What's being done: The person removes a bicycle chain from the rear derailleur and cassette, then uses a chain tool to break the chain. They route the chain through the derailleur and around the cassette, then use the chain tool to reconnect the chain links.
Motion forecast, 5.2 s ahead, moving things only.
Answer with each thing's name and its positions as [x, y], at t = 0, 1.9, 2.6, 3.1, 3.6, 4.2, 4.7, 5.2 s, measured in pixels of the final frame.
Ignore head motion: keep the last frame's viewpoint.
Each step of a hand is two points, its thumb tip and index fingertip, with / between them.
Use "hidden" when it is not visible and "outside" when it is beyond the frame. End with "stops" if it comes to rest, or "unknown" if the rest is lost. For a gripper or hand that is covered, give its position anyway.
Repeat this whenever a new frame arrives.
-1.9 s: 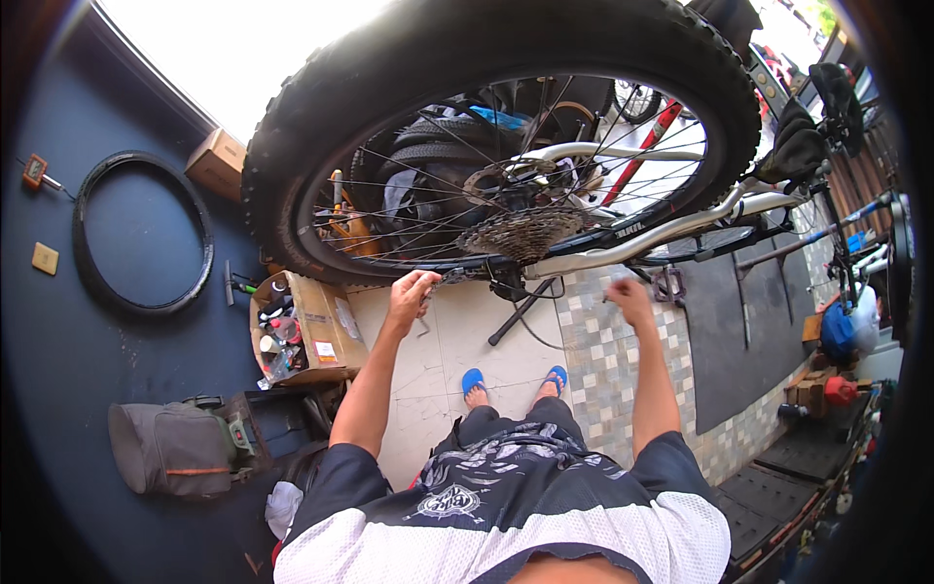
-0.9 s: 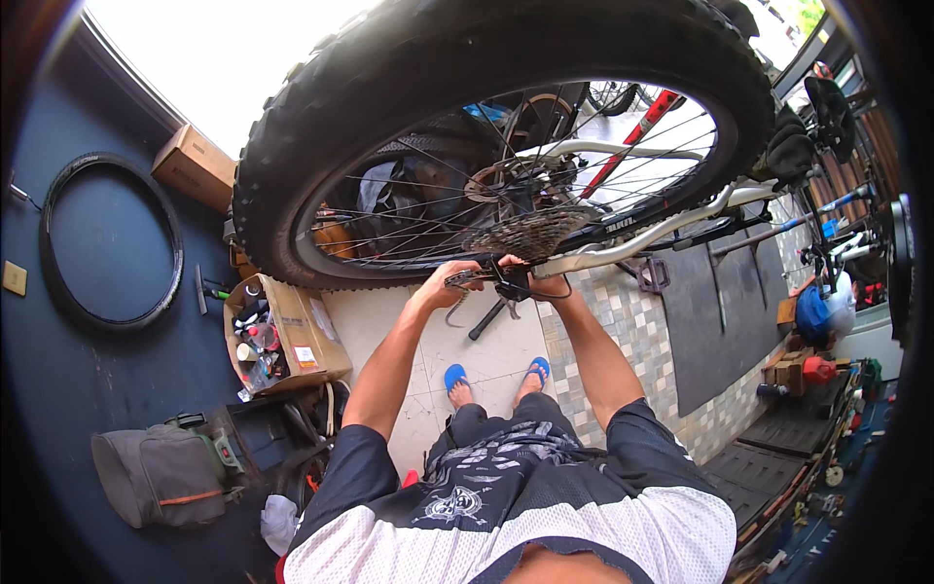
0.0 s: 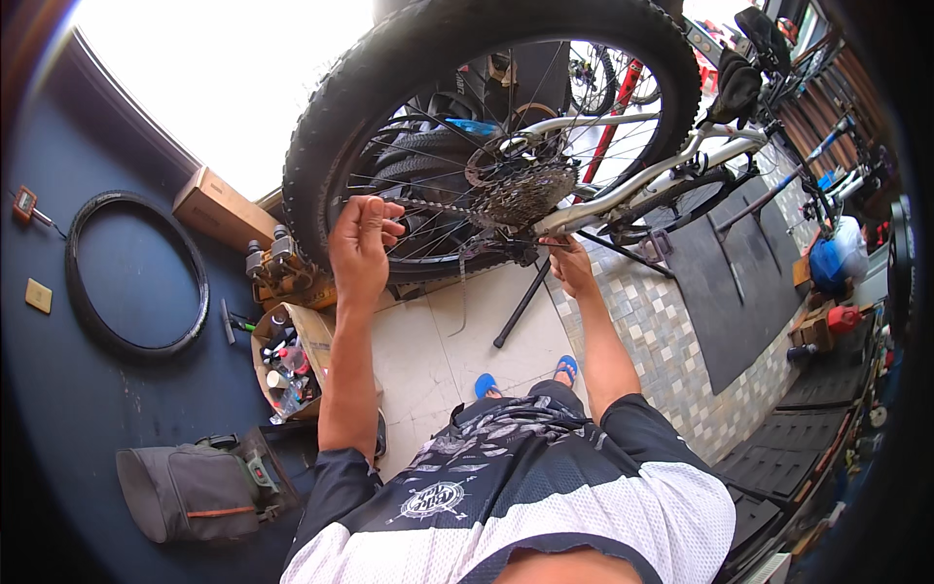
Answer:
metal bicycle chain: [438, 209] [287, 162] [436, 88] [568, 180] [594, 213] [619, 213] [601, 226] [596, 230]
right hand: [546, 239]/[544, 235] [553, 150]/[560, 140] [595, 181]/[589, 173] [607, 239]/[599, 225] [582, 206]/[577, 207] [646, 200]/[638, 202] [623, 216]/[618, 218] [618, 223]/[615, 226]

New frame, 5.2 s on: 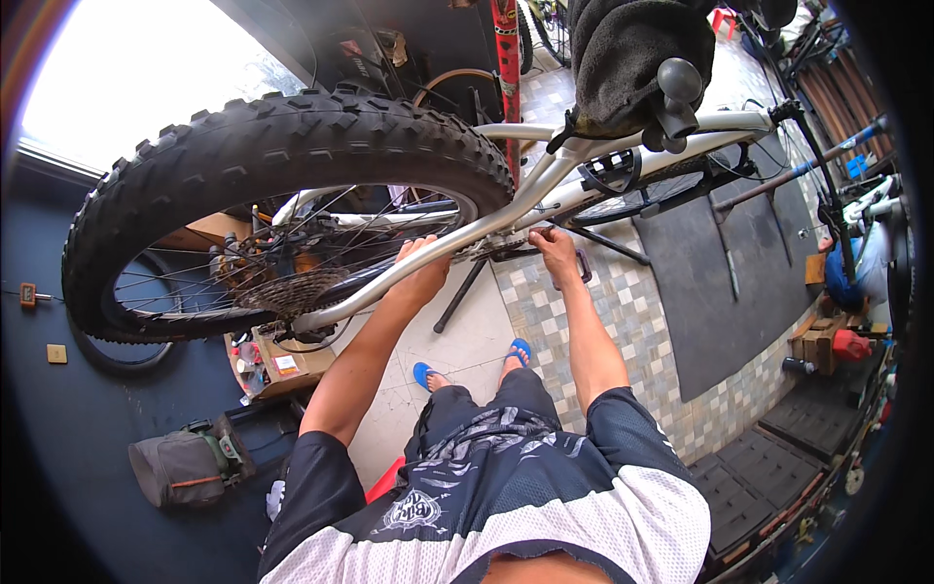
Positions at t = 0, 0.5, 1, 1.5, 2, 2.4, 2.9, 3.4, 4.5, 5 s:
metal bicycle chain: [496, 244] [478, 252] [470, 251] [472, 253] [295, 316] [295, 316] [306, 327] [319, 339] [353, 342] [336, 331]
purple pedal with crank: [579, 267] [556, 273] [483, 296] [470, 308] stops
left hand: [445, 261]/[443, 254] [429, 262]/[439, 246] [420, 264]/[422, 252] [425, 259]/[430, 242] [441, 358]/[438, 344] [406, 346]/[405, 341] [370, 319]/[367, 306] [404, 320]/[401, 315] stops
right hand: [529, 233]/[529, 234] [552, 279]/[577, 264] [478, 314]/[492, 297] [483, 310]/[480, 308] [547, 302]/[538, 313] [482, 357]/[478, 350] [454, 353]/[448, 345] [430, 323]/[425, 317] [412, 317]/[414, 313] [437, 291]/[434, 289]

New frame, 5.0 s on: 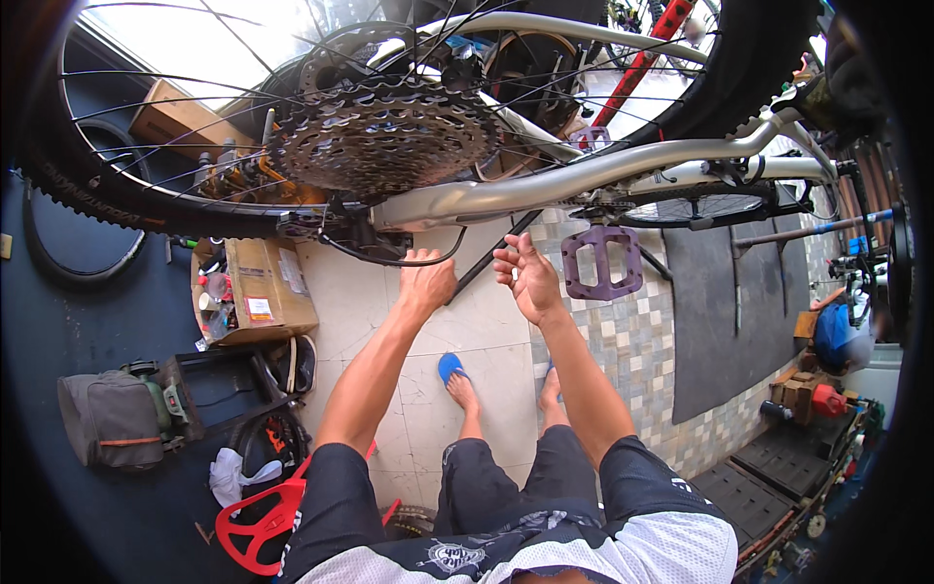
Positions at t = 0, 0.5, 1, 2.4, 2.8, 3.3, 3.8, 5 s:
metal bicycle chain: [391, 258] hidden hidden [546, 244] [554, 239] [556, 237] stops
left hand: [448, 272]/[444, 271] [480, 285]/[481, 267] [509, 318]/[516, 310] [473, 275]/[468, 272] [492, 264]/[489, 260] [493, 263]/[489, 260] [496, 270]/[493, 267] [393, 272]/[390, 273]
right hand: [523, 240]/[505, 241] [544, 239]/[499, 249] [561, 263]/[509, 269] [500, 262]/[502, 262] [502, 258]/[503, 259] [502, 257]/[504, 257] [502, 264]/[506, 264] [506, 265]/[495, 261]

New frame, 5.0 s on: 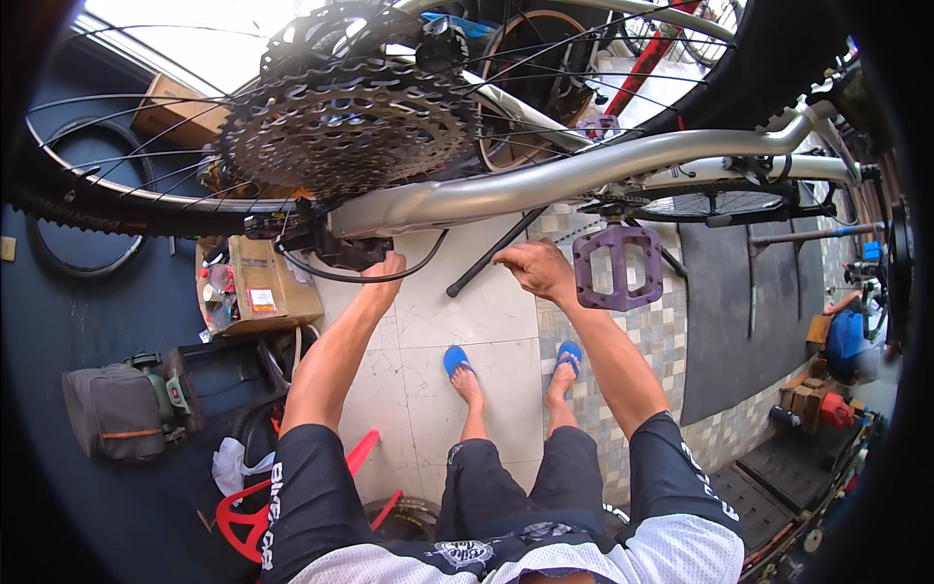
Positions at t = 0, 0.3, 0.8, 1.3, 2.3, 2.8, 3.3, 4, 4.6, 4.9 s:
metal bicycle chain: [566, 235] [566, 231] [486, 233] [487, 235] [494, 237] [495, 239] [518, 225] [554, 210] [506, 211] [502, 214]
left hand: [392, 266]/[389, 267] [460, 258]/[454, 249] [488, 245]/[477, 231] [487, 244]/[477, 237] [490, 245]/[480, 238] [492, 243]/[484, 235] [489, 237]/[483, 227] [488, 236]/[486, 226] [468, 227]/[460, 219] [473, 234]/[463, 226]
right hand: [509, 262]/[497, 258] [502, 247]/[492, 241] [503, 234]/[491, 230] [504, 237]/[491, 231] [506, 243]/[497, 234] [503, 246]/[501, 238] [570, 232]/[577, 224] [603, 208]/[600, 203] [569, 229]/[570, 221] [519, 242]/[517, 223]

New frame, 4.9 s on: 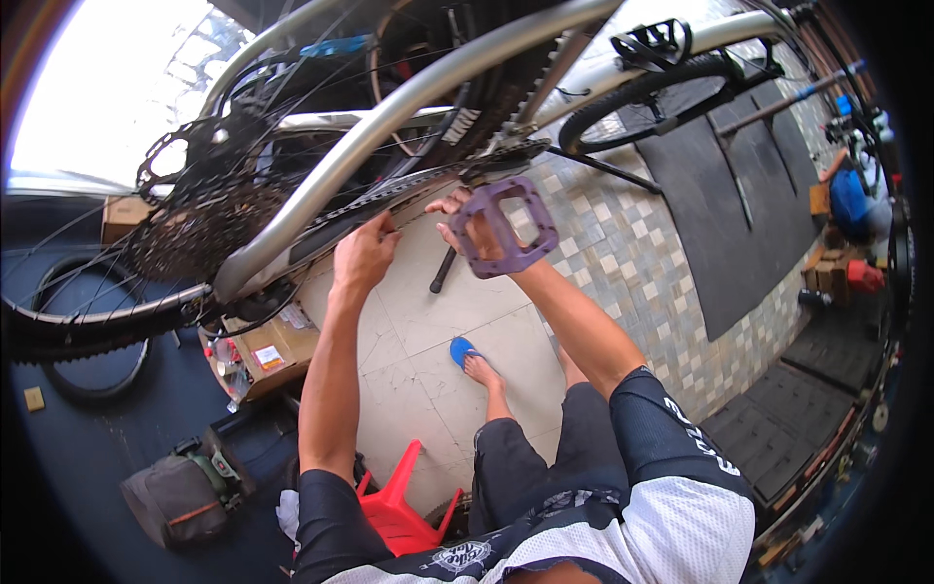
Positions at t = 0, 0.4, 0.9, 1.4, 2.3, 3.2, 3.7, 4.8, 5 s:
metal bicycle chain: [416, 209] [409, 225] [411, 228] [396, 240] [403, 236] [401, 234] [389, 231] [377, 227] [376, 225]
black rear derailleur: [245, 302] [245, 302] [245, 302] [245, 302] [238, 304] [230, 309] stops
left hand: [395, 237]/[385, 234] [410, 233]/[399, 229] [420, 232]/[406, 232] [400, 262]/[398, 269] [264, 294]/[318, 260] [258, 300]/[299, 272] [254, 300]/[287, 285] [246, 304]/[281, 295] [248, 309]/[283, 290]
right hand: [444, 228]/[435, 210] [423, 227]/[413, 219] [422, 229]/[418, 222] [419, 223]/[419, 215] [422, 225]/[420, 218] [419, 227]/[420, 219] [418, 224]/[418, 218] [411, 221]/[414, 217] [410, 220]/[414, 216]

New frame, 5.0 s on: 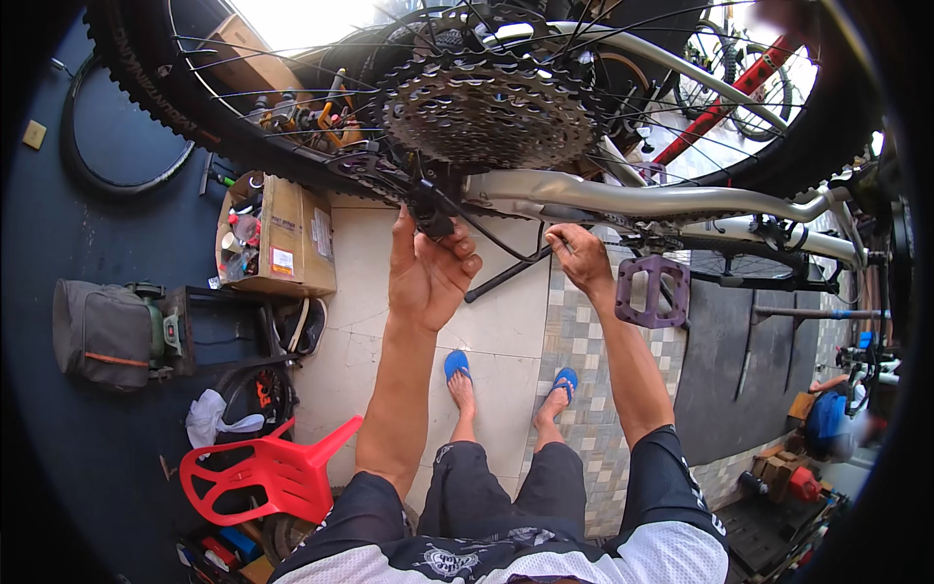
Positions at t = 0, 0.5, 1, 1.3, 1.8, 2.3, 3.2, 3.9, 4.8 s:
metal bicycle chain: [517, 220] [596, 246] [595, 256] [490, 241] [557, 239] [559, 235] [567, 235] [552, 232] [550, 231]
left hand: [396, 212]/[447, 220] [430, 222]/[491, 238] [460, 271]/[435, 265] [508, 246]/[491, 231] [548, 239]/[552, 234] [556, 236]/[562, 234] [555, 231]/[560, 235] [544, 233]/[545, 225] [546, 235]/[542, 226]
right hand: [550, 236]/[551, 234] [543, 250]/[546, 248] [545, 261]/[548, 260] [544, 252]/[546, 249] [558, 227]/[554, 225] [559, 231]/[556, 226] [563, 226]/[563, 219] [559, 230]/[557, 225] [556, 230]/[557, 225]

